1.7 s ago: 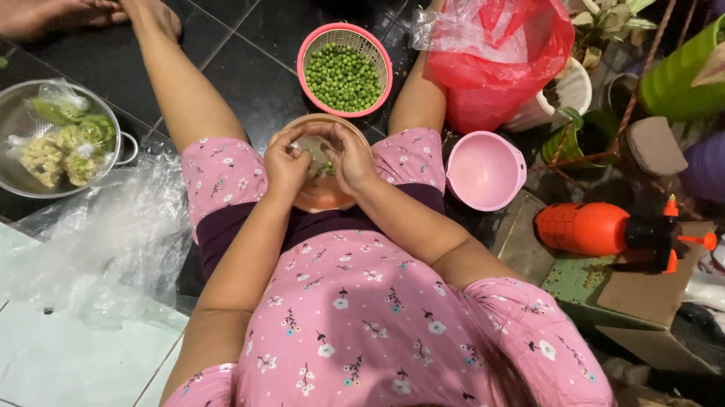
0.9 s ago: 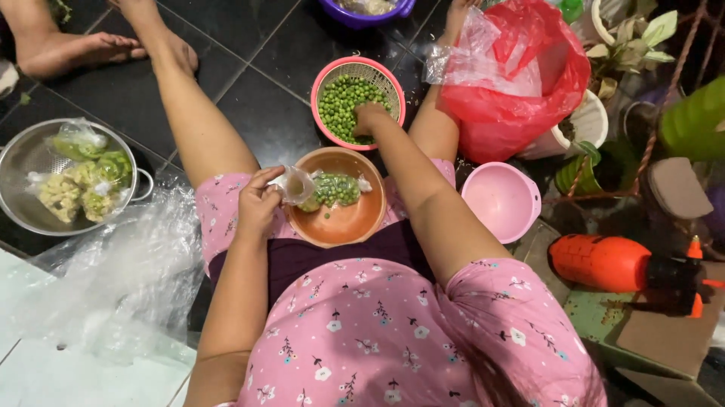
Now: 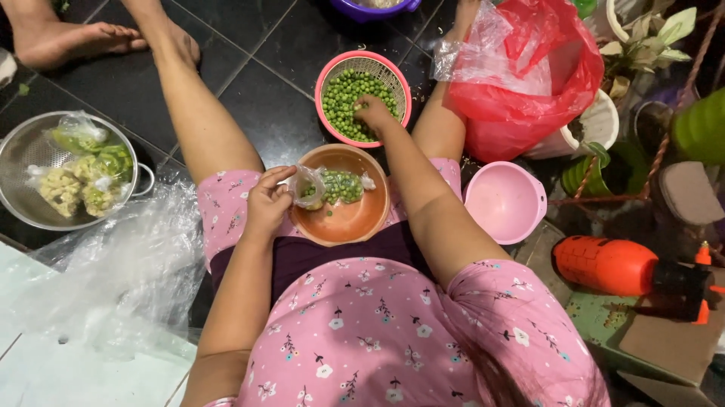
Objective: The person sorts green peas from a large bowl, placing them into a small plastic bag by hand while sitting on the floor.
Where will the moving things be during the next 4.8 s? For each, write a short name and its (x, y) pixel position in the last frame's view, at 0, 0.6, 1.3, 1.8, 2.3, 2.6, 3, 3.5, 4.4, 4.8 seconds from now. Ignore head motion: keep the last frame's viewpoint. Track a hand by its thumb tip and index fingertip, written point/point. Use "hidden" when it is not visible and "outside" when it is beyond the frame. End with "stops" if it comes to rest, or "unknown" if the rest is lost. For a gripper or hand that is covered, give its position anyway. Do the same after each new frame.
small clear plastic bag of peas: (306, 189) (320, 185) (327, 194) (326, 198) (342, 243) (327, 217) (285, 201) (273, 201) (310, 210) (313, 206)
handful of green peas: (360, 109) (353, 130) hidden hidden hidden hidden hidden hidden hidden hidden
left hand: (291, 197)/(292, 168) (310, 194)/(307, 163) (319, 197)/(319, 169) (316, 200)/(314, 173) (344, 253)/(343, 235) (318, 208)/(314, 204) (262, 194)/(254, 199) (242, 193)/(231, 201) (302, 193)/(297, 194) (300, 195)/(296, 196)
right hand: (356, 113)/(353, 105) (357, 110)/(351, 111) (331, 166)/(328, 163) (336, 176)/(327, 194) (357, 253)/(352, 241) (331, 200)/(326, 189) (329, 205)/(330, 203) (300, 185)/(307, 187) (315, 208)/(315, 199) (317, 191)/(310, 173)

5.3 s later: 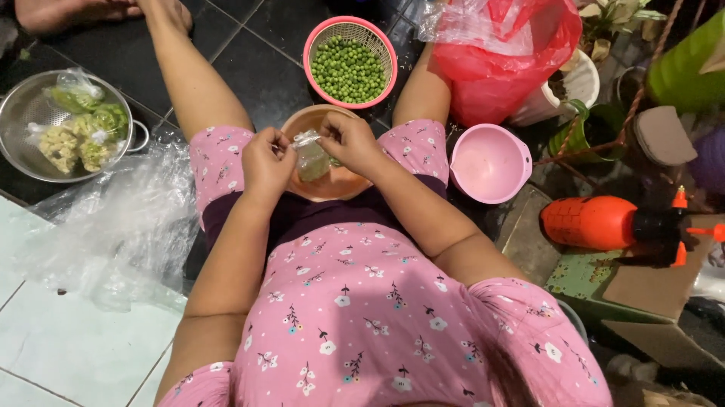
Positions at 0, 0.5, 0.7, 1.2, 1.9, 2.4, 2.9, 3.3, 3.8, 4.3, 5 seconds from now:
small clear plastic bag of peas: (310, 158) (315, 161) (319, 163) (322, 166) (318, 168) (328, 160) (328, 160) (328, 193) (333, 205) (339, 198) (320, 188)
left hand: (291, 155)/(288, 151) (301, 145)/(295, 140) (301, 155)/(297, 144) (301, 155)/(298, 143) (297, 153)/(306, 152) (329, 156)/(333, 144) (301, 150)/(290, 134) (332, 214)/(333, 181) (357, 230)/(357, 215) (347, 204)/(348, 207) (323, 181)/(320, 187)
right hand: (319, 145)/(322, 139) (333, 149)/(337, 145) (338, 148)/(337, 141) (342, 152)/(343, 144) (330, 165)/(341, 160) (326, 155)/(313, 150) (324, 138)/(314, 137) (311, 181)/(305, 179) (323, 184)/(313, 192) (385, 130)/(376, 149) (342, 181)/(313, 163)

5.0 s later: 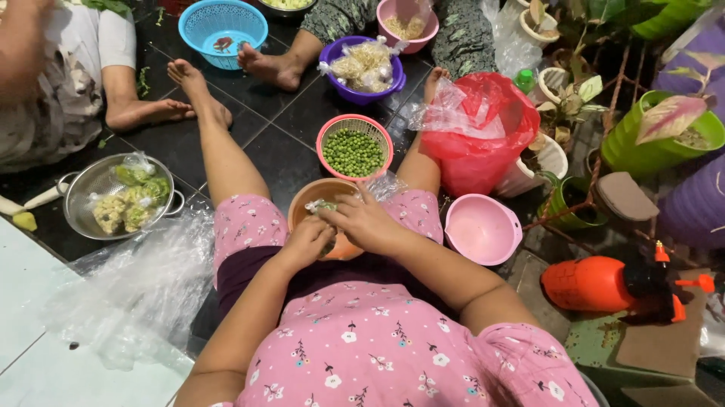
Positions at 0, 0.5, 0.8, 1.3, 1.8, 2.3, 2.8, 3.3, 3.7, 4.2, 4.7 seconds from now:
small clear plastic bag of peas: (330, 235) (321, 236) (325, 232) (366, 251) (330, 231) (345, 237) (348, 241) (352, 244) (342, 240) stops
left hand: (333, 231)/(330, 237) (328, 231)/(325, 227) (330, 226)/(327, 224) (363, 220)/(359, 217) (323, 210)/(322, 209) (343, 232)/(344, 229) (343, 233)/(351, 232) (347, 241)/(352, 237) (351, 254)/(343, 243) (355, 260)/(344, 243) (353, 258)/(348, 227)
right hand: (348, 229)/(323, 211) (356, 233)/(355, 222) (364, 219)/(366, 212) (341, 205)/(337, 204) (330, 223)/(330, 228) (347, 223)/(351, 223) (351, 222)/(349, 220) (349, 214)/(353, 205) (343, 231)/(350, 225) (349, 231)/(351, 227) (345, 225)/(349, 222)

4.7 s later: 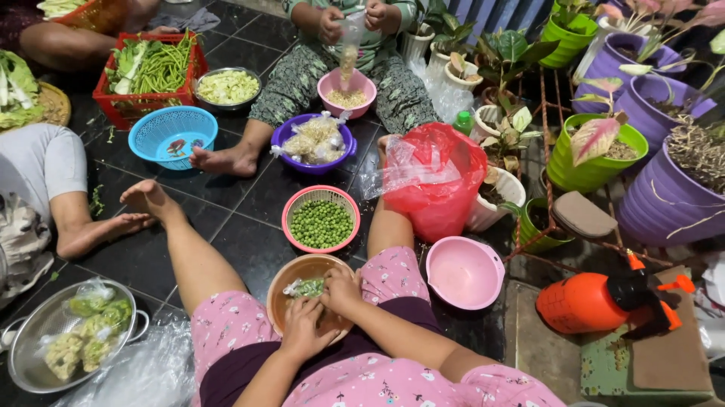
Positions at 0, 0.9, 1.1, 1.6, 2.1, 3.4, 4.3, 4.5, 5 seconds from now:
small clear plastic bag of peas: (322, 310) (319, 303) (315, 309) (324, 312) (315, 306) (293, 306) stops
left hand: (336, 332)/(325, 300) (326, 317)/(322, 294) (325, 318)/(318, 298) (314, 309)/(316, 295) (305, 302)/(310, 299) (252, 311)/(220, 299) (226, 312)/(217, 307) (153, 367)/(143, 369) outside
right hand: (322, 296)/(326, 293) (315, 300)/(305, 288) (316, 303)/(306, 294) (313, 312)/(309, 298) (314, 321)/(311, 295) (315, 332)/(312, 318) (317, 320)/(314, 309) stops

